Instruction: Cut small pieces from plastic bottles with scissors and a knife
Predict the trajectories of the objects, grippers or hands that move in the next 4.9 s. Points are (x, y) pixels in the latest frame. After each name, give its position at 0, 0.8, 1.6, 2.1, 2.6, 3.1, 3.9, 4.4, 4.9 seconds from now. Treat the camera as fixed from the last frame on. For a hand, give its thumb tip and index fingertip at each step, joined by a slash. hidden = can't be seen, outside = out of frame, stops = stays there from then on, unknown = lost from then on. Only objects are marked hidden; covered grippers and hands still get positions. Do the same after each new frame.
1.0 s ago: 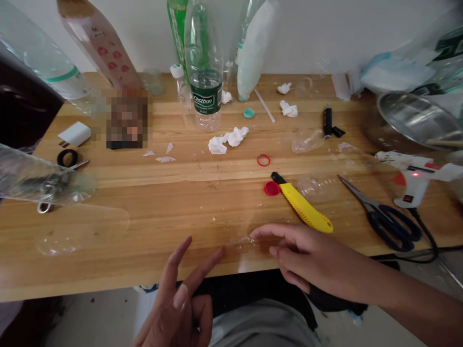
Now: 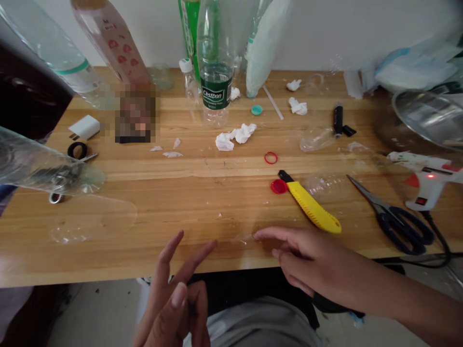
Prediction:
small clear plastic piece: (238, 241) (219, 243) (191, 243) (191, 243) (196, 242) (202, 241) (192, 234) stops
left hand: (179, 274)/(177, 231) (150, 268)/(144, 231) (121, 271)/(120, 237) (167, 259)/(158, 226) (189, 245)/(214, 218) (193, 237)/(217, 211) (182, 232)/(202, 206) (175, 234)/(190, 200) (166, 235)/(176, 205)
right hand: (269, 250)/(254, 236) (253, 262)/(238, 245) (209, 234)/(205, 220) unknown

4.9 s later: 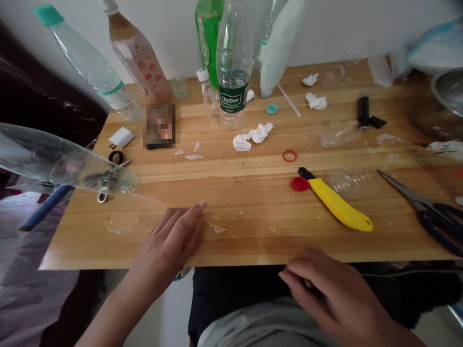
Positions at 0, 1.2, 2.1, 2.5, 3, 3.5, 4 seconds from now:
small clear plastic piece: (215, 227) (206, 223) (206, 223) (207, 223) (201, 222) (208, 222) (205, 222)
left hand: (195, 228)/(204, 201) (185, 227)/(171, 193) (184, 228)/(167, 192) stops
right hand: (286, 276)/(287, 283) (220, 240)/(216, 233) (220, 231)/(218, 225) (229, 234)/(220, 228) (225, 206)/(222, 204) (233, 233)/(223, 225) (230, 230)/(222, 225)

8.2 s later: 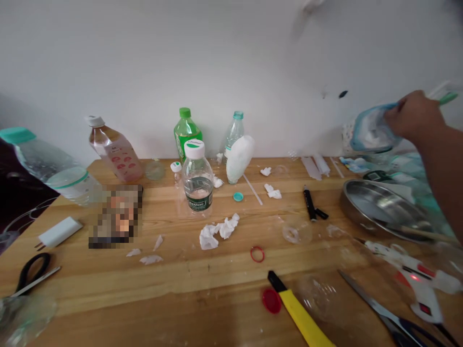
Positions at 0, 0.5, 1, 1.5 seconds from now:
blue and white dotted tissue pack: (374, 128) (358, 203) hidden hidden

